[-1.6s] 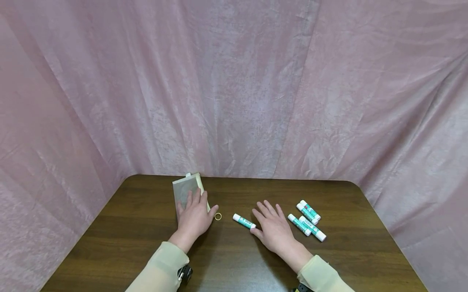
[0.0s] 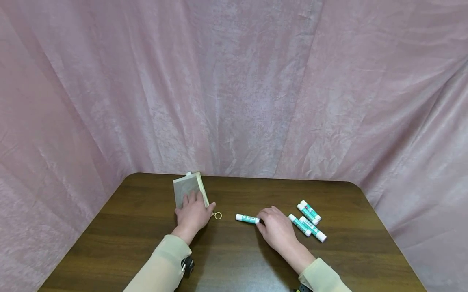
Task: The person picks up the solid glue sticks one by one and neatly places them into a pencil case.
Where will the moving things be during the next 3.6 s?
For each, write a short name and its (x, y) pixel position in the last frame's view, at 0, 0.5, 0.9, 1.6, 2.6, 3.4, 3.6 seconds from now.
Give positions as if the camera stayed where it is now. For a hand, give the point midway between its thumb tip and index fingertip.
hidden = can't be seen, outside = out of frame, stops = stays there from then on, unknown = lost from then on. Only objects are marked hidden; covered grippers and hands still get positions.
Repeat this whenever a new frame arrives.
mesh zipper pencil case: (191, 193) (191, 192) (192, 193) (208, 198) (211, 199) (214, 198) (214, 197)
white and green glue stick: (248, 219) (251, 216) (251, 217) (253, 215) (252, 212) (250, 210) (251, 208)
left hand: (205, 198) (202, 197) (202, 198) (215, 206) (217, 208) (213, 213) (213, 211)
right hand: (256, 221) (259, 220) (259, 220) (261, 219) (260, 215) (257, 212) (257, 212)

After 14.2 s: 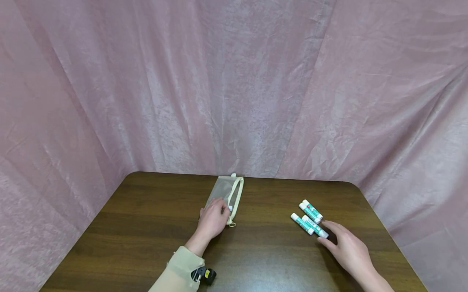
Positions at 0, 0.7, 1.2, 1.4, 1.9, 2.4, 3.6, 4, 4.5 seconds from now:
white and green glue stick: (315, 227) (315, 227) (315, 227) (315, 227) (315, 227) (315, 224) (301, 211) (291, 205) (279, 202)
right hand: (317, 230) (320, 236) (321, 236) (321, 236) (321, 235) (322, 230) (308, 216) (298, 209) (286, 205)

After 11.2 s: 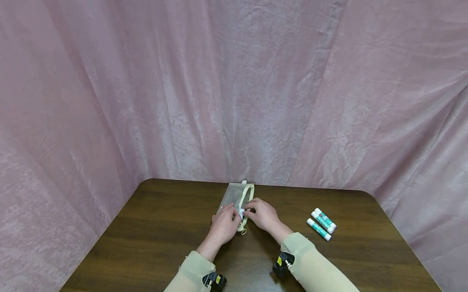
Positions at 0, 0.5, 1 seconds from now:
right hand: (241, 210) (242, 209) (251, 206)

